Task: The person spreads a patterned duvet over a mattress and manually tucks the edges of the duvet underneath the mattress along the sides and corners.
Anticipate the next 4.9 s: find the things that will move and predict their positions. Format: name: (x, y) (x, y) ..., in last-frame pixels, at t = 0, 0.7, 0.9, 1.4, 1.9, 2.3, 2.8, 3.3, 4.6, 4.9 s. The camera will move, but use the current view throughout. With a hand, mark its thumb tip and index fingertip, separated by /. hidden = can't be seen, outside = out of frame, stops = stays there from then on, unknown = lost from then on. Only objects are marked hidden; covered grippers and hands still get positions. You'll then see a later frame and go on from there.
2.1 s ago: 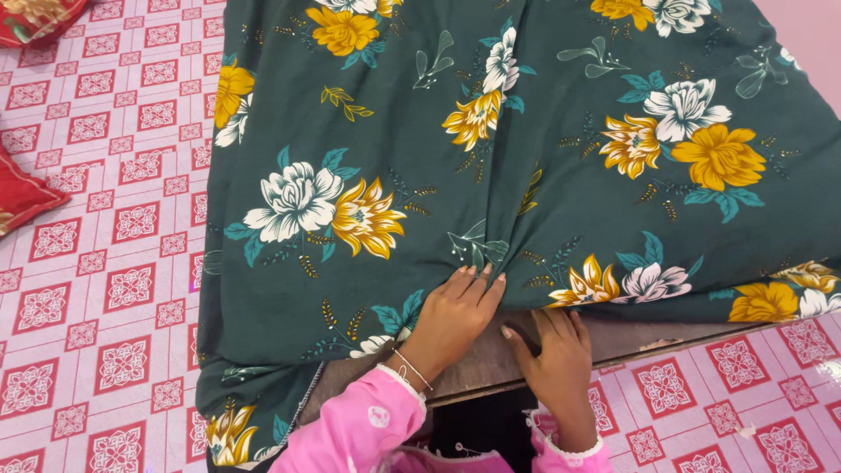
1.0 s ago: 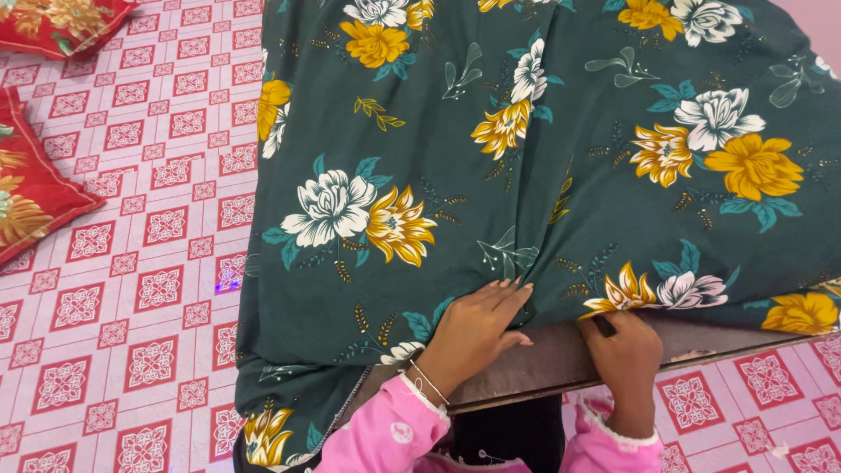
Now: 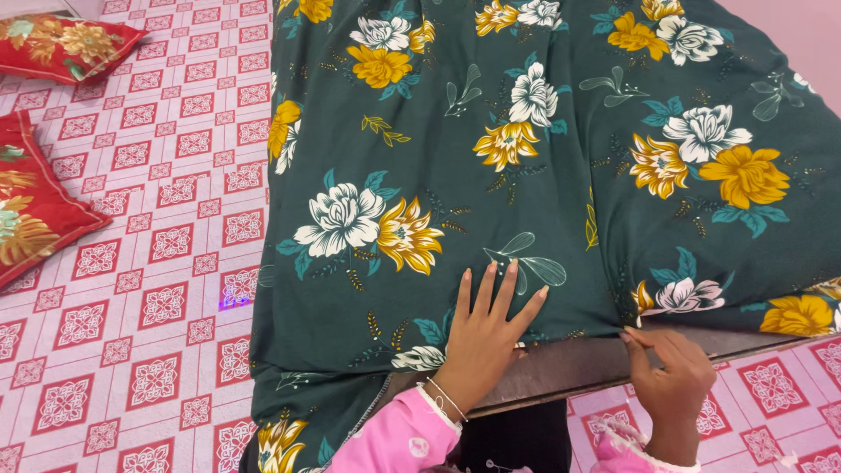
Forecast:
dark green floral duvet: (539, 164) (543, 155) (532, 149) (517, 158) (515, 166) (521, 167) (522, 163) (521, 158) (469, 162) (463, 163)
left hand: (523, 353)/(548, 288) (531, 352)/(549, 300) (534, 351)/(551, 306) (551, 330)/(568, 301) (560, 346)/(581, 329) (565, 342)/(579, 332) (567, 321)/(582, 313) (576, 343)/(578, 315) (378, 390)/(360, 364) (367, 368)/(350, 353)
right hand: (628, 335)/(634, 331) (618, 295)/(616, 310) (615, 298)/(606, 314) (611, 310)/(606, 338) (671, 331)/(659, 355) (657, 308)/(652, 335) (592, 332)/(604, 313) (606, 303)/(630, 272) (381, 386)/(376, 351) (381, 372)/(375, 335)

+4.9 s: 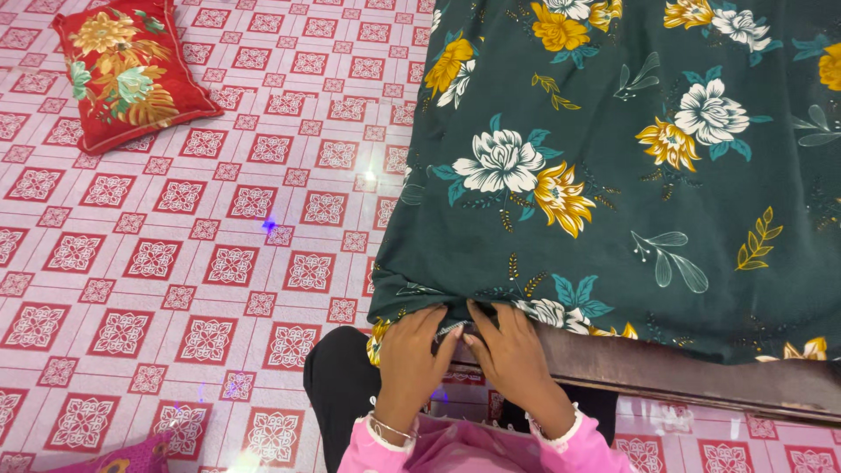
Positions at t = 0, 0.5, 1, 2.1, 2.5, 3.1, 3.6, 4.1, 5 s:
dark green floral duvet: (628, 164) (629, 158) (637, 153) (654, 130) (642, 133) (645, 124) (652, 124) (643, 143) (656, 132)
left hand: (458, 329)/(444, 310) (449, 317)/(442, 301) (477, 335)/(473, 315) (447, 283)/(443, 278) (450, 303)/(437, 277) (412, 262)/(400, 228) (473, 314)/(416, 273) (500, 313)/(476, 267) (543, 275)/(559, 240)
right hand: (469, 337)/(473, 301) (510, 314)/(492, 302) (546, 256)/(507, 265) (542, 268)/(502, 267) (517, 281)/(484, 279) (508, 273)/(489, 265) (494, 304)/(464, 303) (593, 305)/(570, 302) (615, 303)/(591, 285)

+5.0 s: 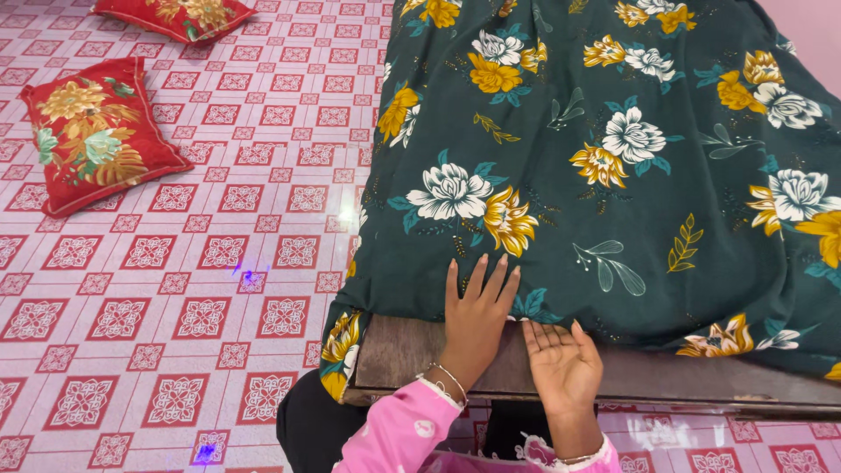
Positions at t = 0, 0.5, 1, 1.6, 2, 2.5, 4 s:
dark green floral duvet: (589, 164) (594, 162) (593, 161) (593, 165) (583, 163) (575, 163) (591, 118)
left hand: (505, 303)/(516, 268) (500, 307)/(507, 286) (511, 328)/(515, 287) (525, 338)/(516, 296) (510, 338)/(505, 302) (511, 338)/(508, 323) outside
right hand: (577, 324)/(554, 308) (574, 313)/(555, 299) (580, 315)/(560, 302) (546, 342)/(538, 331) (517, 351)/(527, 334) (511, 352)/(520, 340) outside

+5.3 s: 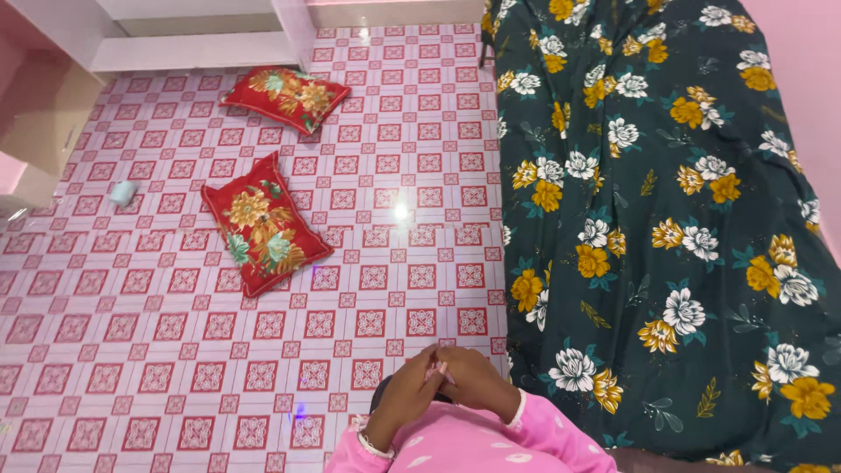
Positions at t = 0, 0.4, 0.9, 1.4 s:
left hand: (442, 366)/(437, 343) (441, 297)/(451, 289) (468, 292)/(485, 289) (478, 324)/(502, 323)
right hand: (435, 385)/(435, 365) (426, 310)/(436, 290) (442, 300)/(468, 288) (459, 316)/(485, 312)

